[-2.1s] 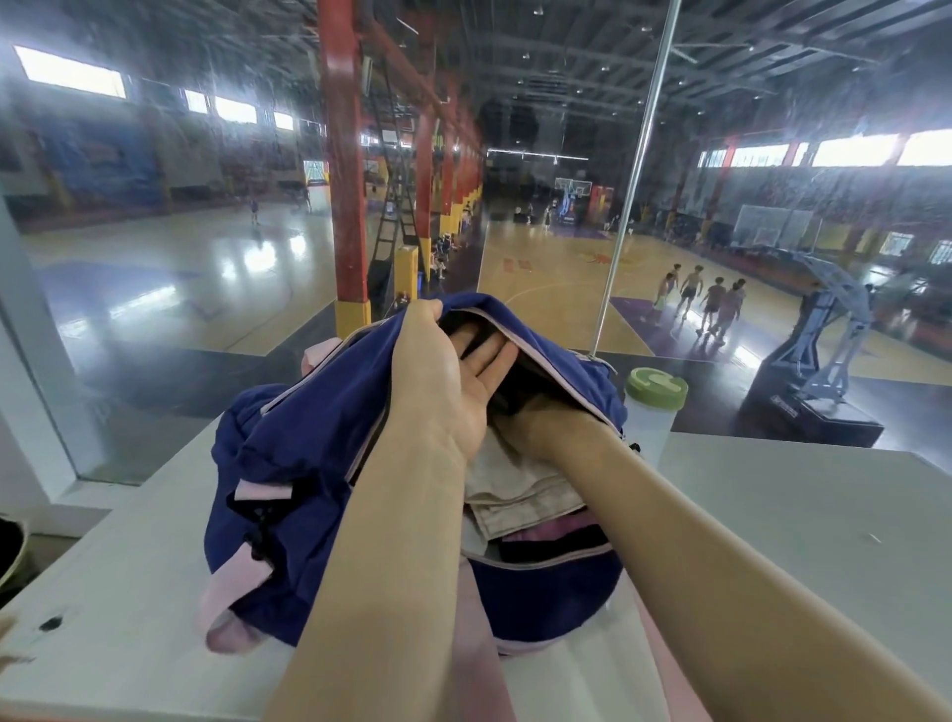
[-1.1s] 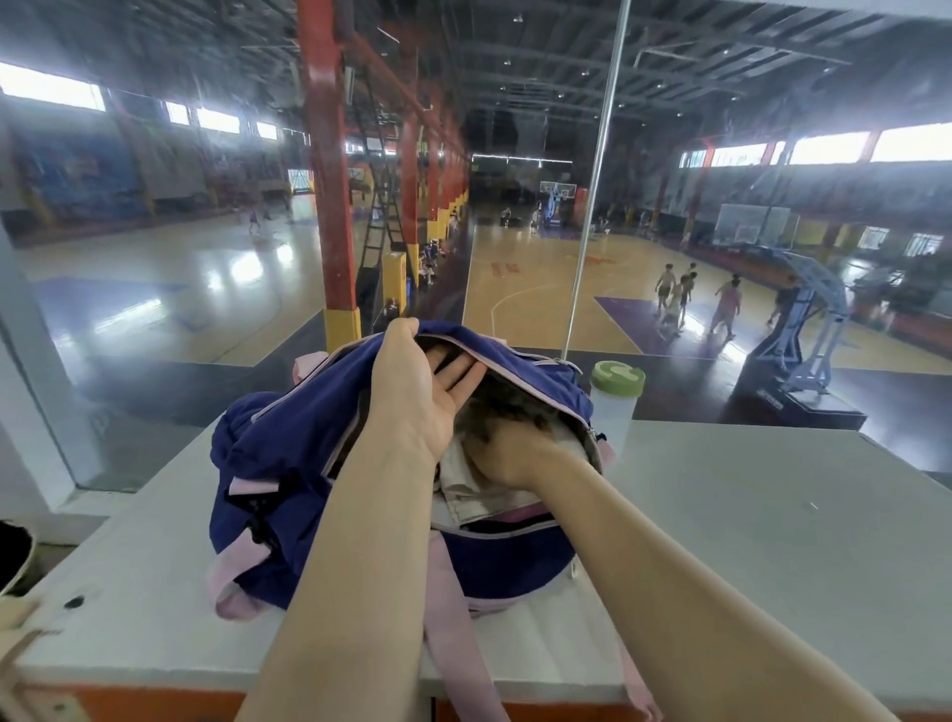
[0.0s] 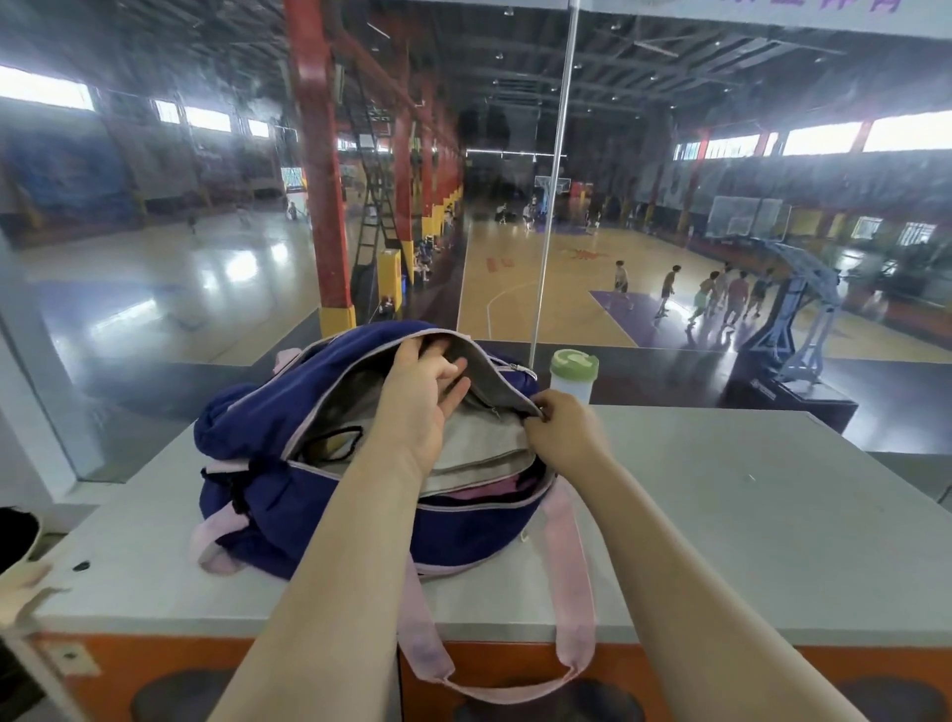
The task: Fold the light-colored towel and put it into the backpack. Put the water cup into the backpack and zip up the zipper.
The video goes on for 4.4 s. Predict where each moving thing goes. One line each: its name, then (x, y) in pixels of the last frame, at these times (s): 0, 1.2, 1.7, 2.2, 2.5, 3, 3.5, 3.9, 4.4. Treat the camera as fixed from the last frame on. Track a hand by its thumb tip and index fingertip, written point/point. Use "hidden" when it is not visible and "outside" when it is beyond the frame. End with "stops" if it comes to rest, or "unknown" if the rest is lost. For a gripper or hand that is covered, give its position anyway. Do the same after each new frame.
navy duffel bag with pink straps: (375, 454) (365, 481) (363, 484) (361, 485) (359, 485) (364, 478) (356, 492) (357, 500) (366, 486)
light-colored folded towel: (473, 447) (429, 451) (427, 461) (423, 466) (422, 474) (438, 497) stops
left hand: (447, 373)/(439, 326) (468, 445)/(471, 444) (485, 434)/(486, 442) (484, 434)/(475, 438) (477, 431)/(473, 435) (244, 453)/(218, 449) (350, 438)/(358, 428) (473, 432)/(507, 444) (405, 399)/(412, 376)
right hand: (535, 420)/(521, 413) (492, 448)/(490, 447) (496, 443)/(507, 451) (499, 441)/(513, 452) (499, 439)/(519, 449) (534, 427)/(518, 417) (518, 443)/(504, 429) (526, 463)/(509, 433) (556, 375)/(576, 344)

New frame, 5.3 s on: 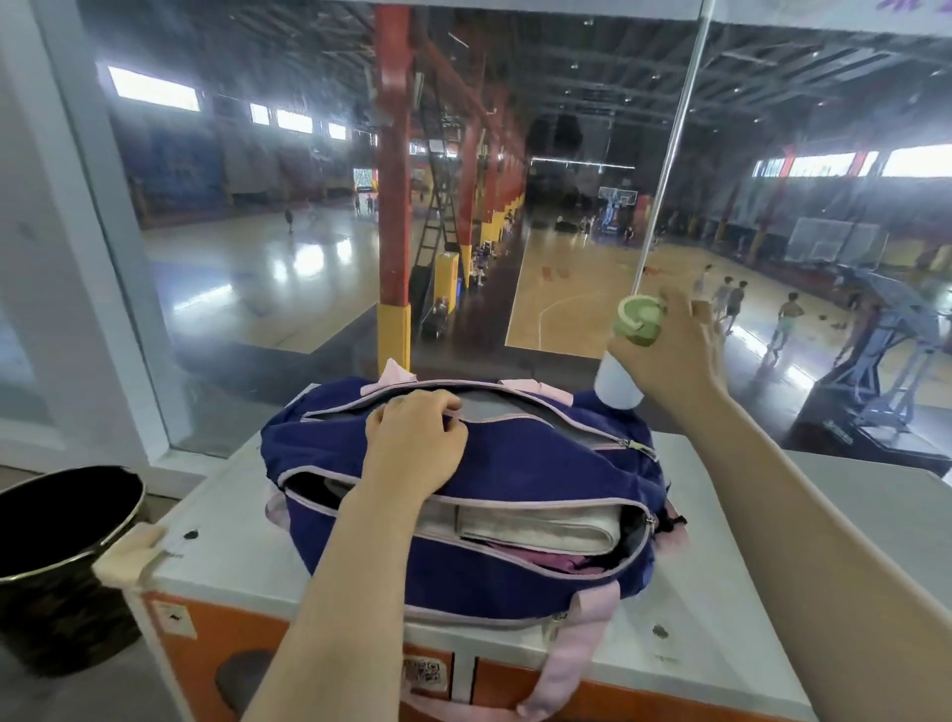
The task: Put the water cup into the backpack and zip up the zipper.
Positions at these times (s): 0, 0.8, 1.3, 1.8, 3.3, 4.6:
translucent water cup with green lid: (628, 353) (389, 381) (353, 384) (371, 394) (392, 378) (392, 378)
left hand: (452, 414)/(461, 394) (334, 383)/(369, 352) (338, 357)/(369, 334) (344, 362)/(374, 336) (624, 435)/(600, 450) (606, 441)/(591, 451)
right hand: (613, 329)/(659, 296) (400, 412)/(411, 340) (369, 392)/(353, 350) (393, 407)/(366, 364) (623, 437)/(635, 462) (608, 447)/(602, 461)

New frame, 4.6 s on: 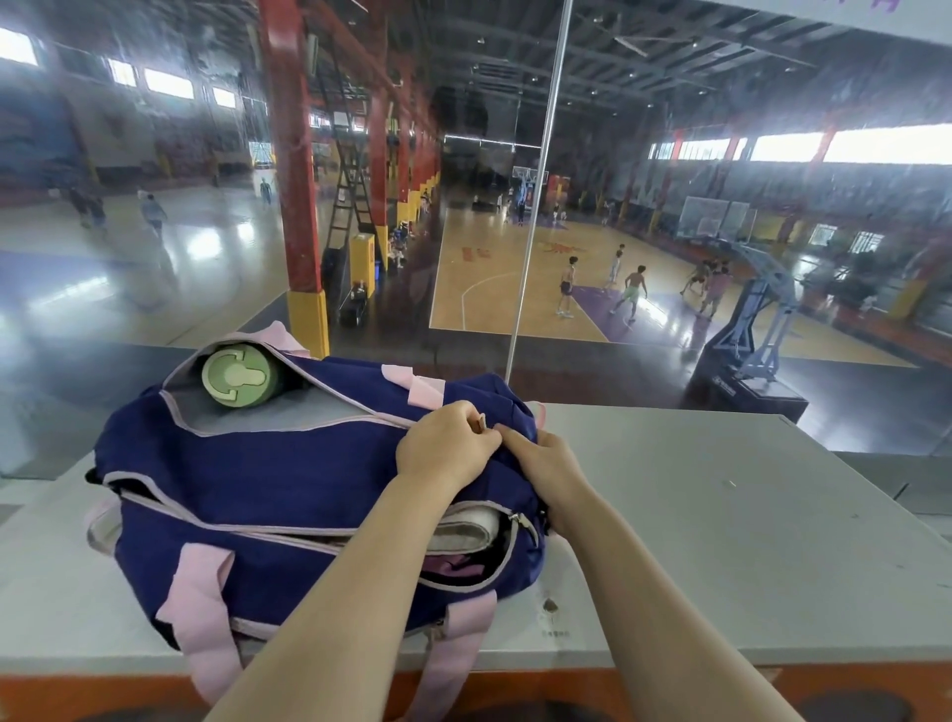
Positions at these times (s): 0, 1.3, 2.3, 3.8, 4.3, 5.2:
navy duffel bag with pink straps: (323, 499) (353, 490) (338, 494) (338, 507) (347, 501) (337, 500)
left hand: (493, 421)/(479, 432) (120, 407)/(106, 424) (457, 480)/(452, 480) (508, 493)/(505, 506) (364, 483)/(352, 499) (94, 520)/(68, 523)
right hand: (496, 427)/(493, 441) (519, 415)/(517, 429) (550, 478)/(553, 501) (512, 485)/(507, 493) (546, 471)/(542, 493) (530, 469)/(524, 489)

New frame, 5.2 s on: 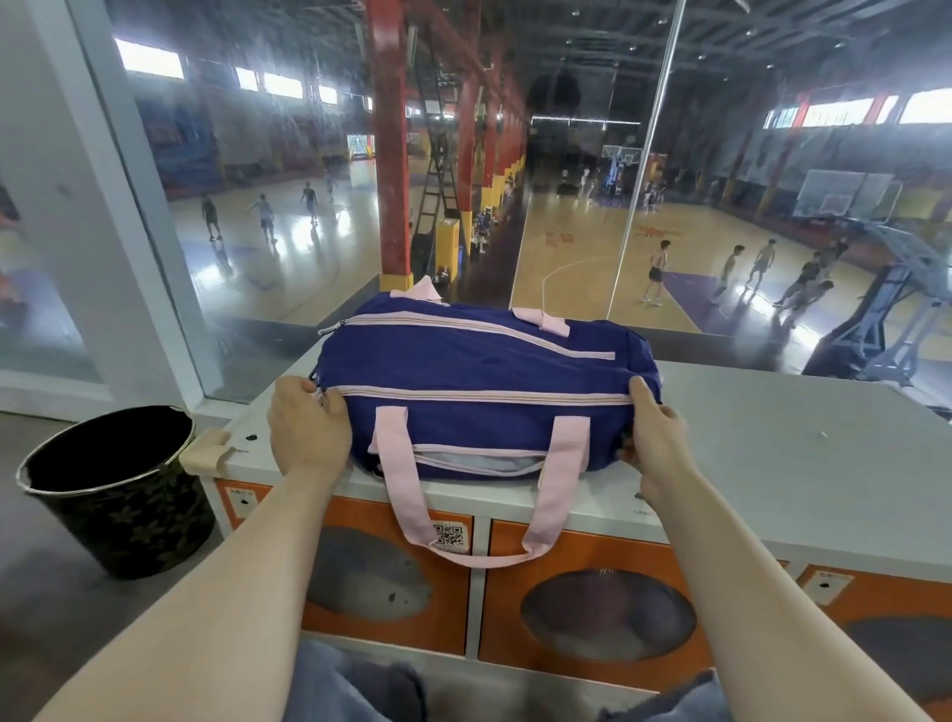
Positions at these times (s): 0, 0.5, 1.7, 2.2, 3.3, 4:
left hand: (331, 388)/(316, 389) (517, 423)/(512, 424) (544, 451)/(538, 452) (527, 445)/(530, 440) (416, 438)/(413, 434) (382, 435)/(371, 428)
right hand: (632, 379)/(624, 402) (533, 449)/(614, 418) (549, 452)/(601, 432) (562, 439)/(580, 457) (562, 435)/(581, 445) (552, 435)/(570, 448)

